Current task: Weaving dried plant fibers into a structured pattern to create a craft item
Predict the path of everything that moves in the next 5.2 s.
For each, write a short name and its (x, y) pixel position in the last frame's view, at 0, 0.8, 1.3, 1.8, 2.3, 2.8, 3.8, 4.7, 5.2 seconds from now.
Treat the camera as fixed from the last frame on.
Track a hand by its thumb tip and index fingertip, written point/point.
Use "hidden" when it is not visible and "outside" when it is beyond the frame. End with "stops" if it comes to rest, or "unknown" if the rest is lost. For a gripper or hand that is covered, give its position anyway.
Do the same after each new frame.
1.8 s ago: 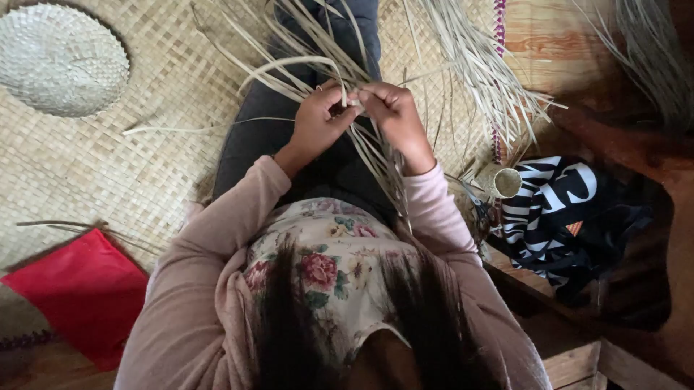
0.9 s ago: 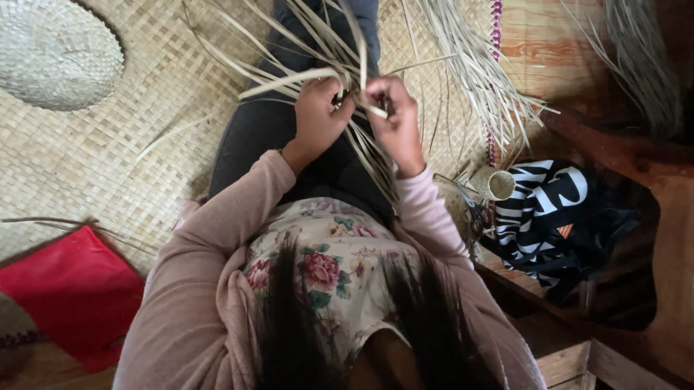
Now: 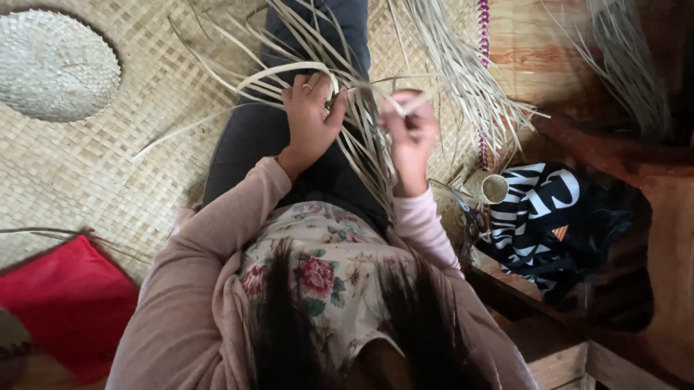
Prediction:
partly woven palm strip piece: (345, 95) (351, 95) (354, 97) (352, 99) (362, 107) (376, 119) (364, 111) stops
left hand: (349, 92)/(335, 92) (359, 102)/(343, 110) (362, 107)/(349, 114) (353, 96)/(336, 106) (365, 106)/(356, 104) (381, 130)/(368, 123) (357, 113)/(359, 97) (361, 120)/(347, 117) (370, 112)/(361, 102)
right hand: (383, 105)/(389, 98) (370, 95)/(364, 95) (354, 83)/(352, 82) (350, 121)/(356, 119) (354, 125)/(377, 128) (383, 126)/(387, 140) (374, 129)/(377, 118) (375, 122)/(373, 121) (367, 120)/(378, 127)

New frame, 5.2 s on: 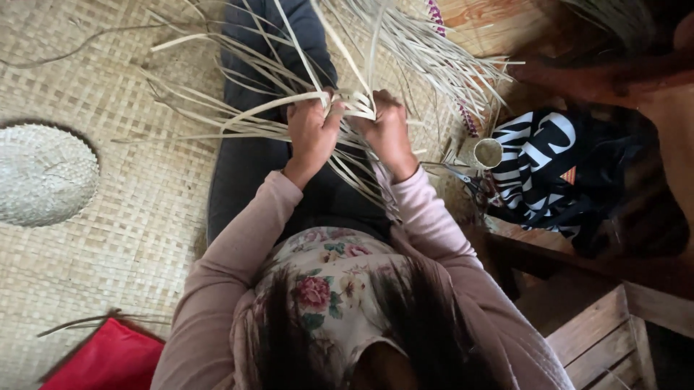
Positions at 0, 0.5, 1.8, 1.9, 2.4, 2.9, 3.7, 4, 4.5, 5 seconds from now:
partly woven palm strip piece: (343, 105) (341, 112) (327, 120) (323, 117) (302, 110) (310, 115) (307, 118) (310, 114) (303, 107) (308, 112)
left hand: (347, 105)/(336, 98) (344, 119)/(343, 104) outside/(226, 14) (240, 2)/(252, 28) (299, 125)/(296, 123) (300, 121)/(299, 119) (306, 125)/(305, 132) (319, 129)/(309, 138) (310, 118)/(305, 119) (300, 117)/(298, 116)
right hand: (345, 114)/(357, 117) (443, 60)/(446, 36) (349, 153)/(355, 118) (330, 156)/(360, 105) (310, 124)/(303, 111) (310, 147)/(305, 149) (308, 136)/(314, 135) (319, 121)/(321, 132) (307, 113)/(303, 107) (311, 127)/(315, 121)

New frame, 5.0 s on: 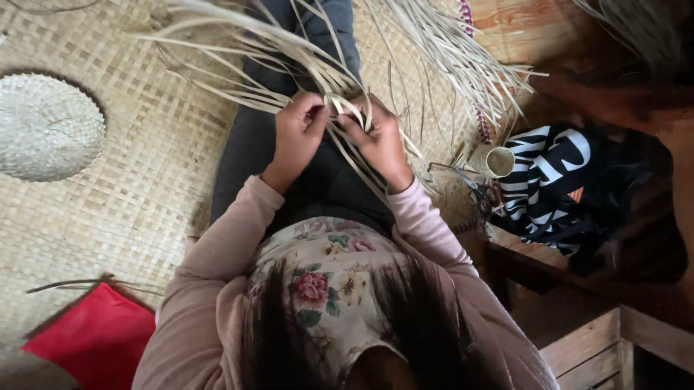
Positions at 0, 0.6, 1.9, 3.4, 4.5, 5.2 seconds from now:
partly woven palm strip piece: (336, 104) (336, 109) (346, 110) (347, 111) (325, 98) (329, 88)
left hand: (326, 108)/(325, 107) (332, 112)/(329, 121) (334, 111)/(324, 120) (335, 118)/(326, 114) (347, 105)/(321, 97) (350, 90)/(338, 93)
right hand: (338, 120)/(343, 115) (335, 117)/(345, 91) (471, 186)/(473, 180) (445, 90)/(432, 86) (351, 98)/(344, 94) (349, 86)/(347, 88)

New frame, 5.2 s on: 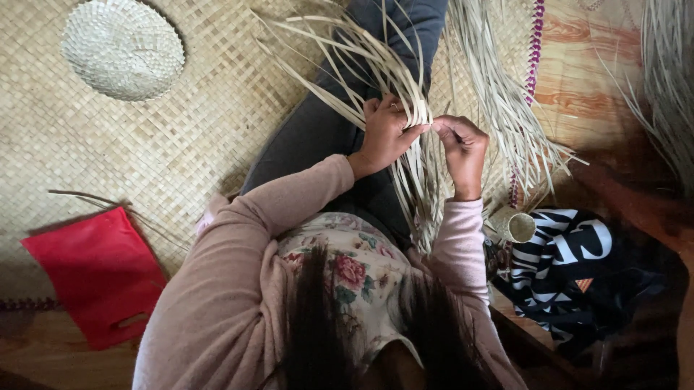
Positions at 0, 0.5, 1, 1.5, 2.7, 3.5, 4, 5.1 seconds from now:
partly woven palm strip piece: (412, 117) (411, 127) stops
single long palm strip: hidden hidden hidden hidden hidden hidden (517, 169) (478, 191)
left hand: (431, 126)/(419, 125) (429, 134)/(420, 125) (443, 129)/(429, 122) (419, 154)/(406, 109) (419, 139)/(407, 144) (467, 159)/(470, 143) (456, 140)/(464, 153) (386, 207)/(396, 214)
right hand: (433, 122)/(432, 123) (443, 132)/(441, 130) (428, 157)/(420, 153) (441, 160)/(443, 147) (459, 160)/(461, 155) (471, 174)/(466, 172) (457, 206)/(458, 207) (525, 177)/(522, 167)

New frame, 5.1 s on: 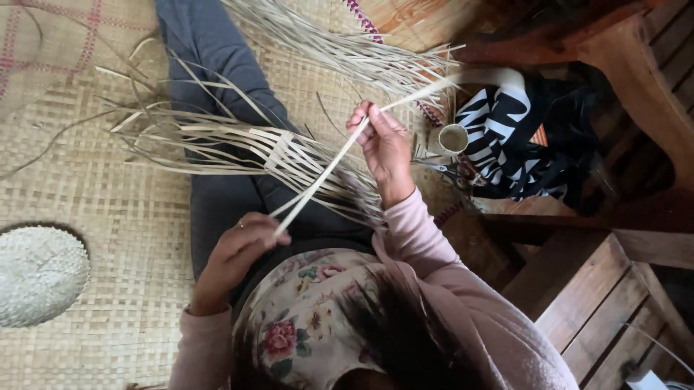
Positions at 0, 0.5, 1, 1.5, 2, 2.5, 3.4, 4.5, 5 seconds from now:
single long palm strip: (338, 158) (336, 160) (322, 170) (322, 166) (309, 166) (230, 98) hidden hidden hidden
left hand: (268, 242)/(283, 238) (266, 234)/(283, 224) (234, 251)/(241, 256) (214, 245)/(219, 256) (187, 248)/(193, 251) (224, 160)/(220, 156) (263, 160)/(243, 157) (271, 158)/(264, 162) (256, 158)/(253, 153)
right hand: (375, 108)/(366, 102) (379, 113)/(377, 105) (397, 105)/(397, 96) (411, 102)/(409, 90) (420, 91)/(416, 91) (280, 102)/(277, 77) (272, 140)/(271, 135) (216, 89)/(221, 90) (272, 148)/(257, 145)

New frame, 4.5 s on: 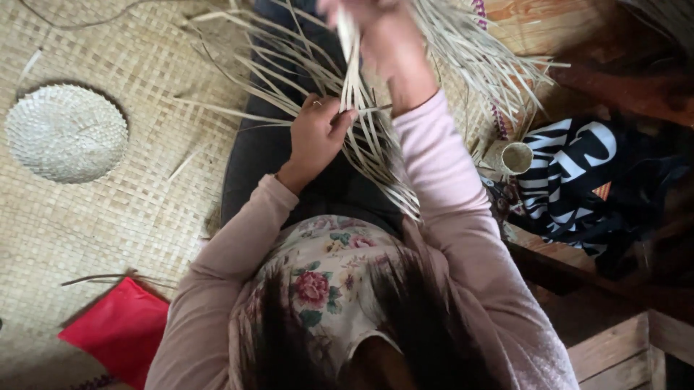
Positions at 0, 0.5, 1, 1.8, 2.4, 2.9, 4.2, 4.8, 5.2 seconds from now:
partly woven palm strip piece: (352, 108) (346, 110) (348, 111) (339, 114) (346, 112) (341, 115) (341, 118) stops
left hand: (353, 114)/(343, 114) (335, 107)/(334, 100) (339, 115)/(335, 111) (342, 109)/(334, 108) (343, 116)/(336, 111) (337, 111)/(331, 112) (347, 124)/(345, 115) (352, 127)/(346, 124) (343, 123)/(343, 113)
right hand: (333, 17)/(339, 21) (358, 103)/(347, 94) (348, 102)/(345, 91) (344, 121)/(341, 121) (345, 83)/(343, 80) (342, 101)/(345, 101) (342, 95)/(334, 82) (351, 94)/(359, 94) (349, 112)/(354, 114)

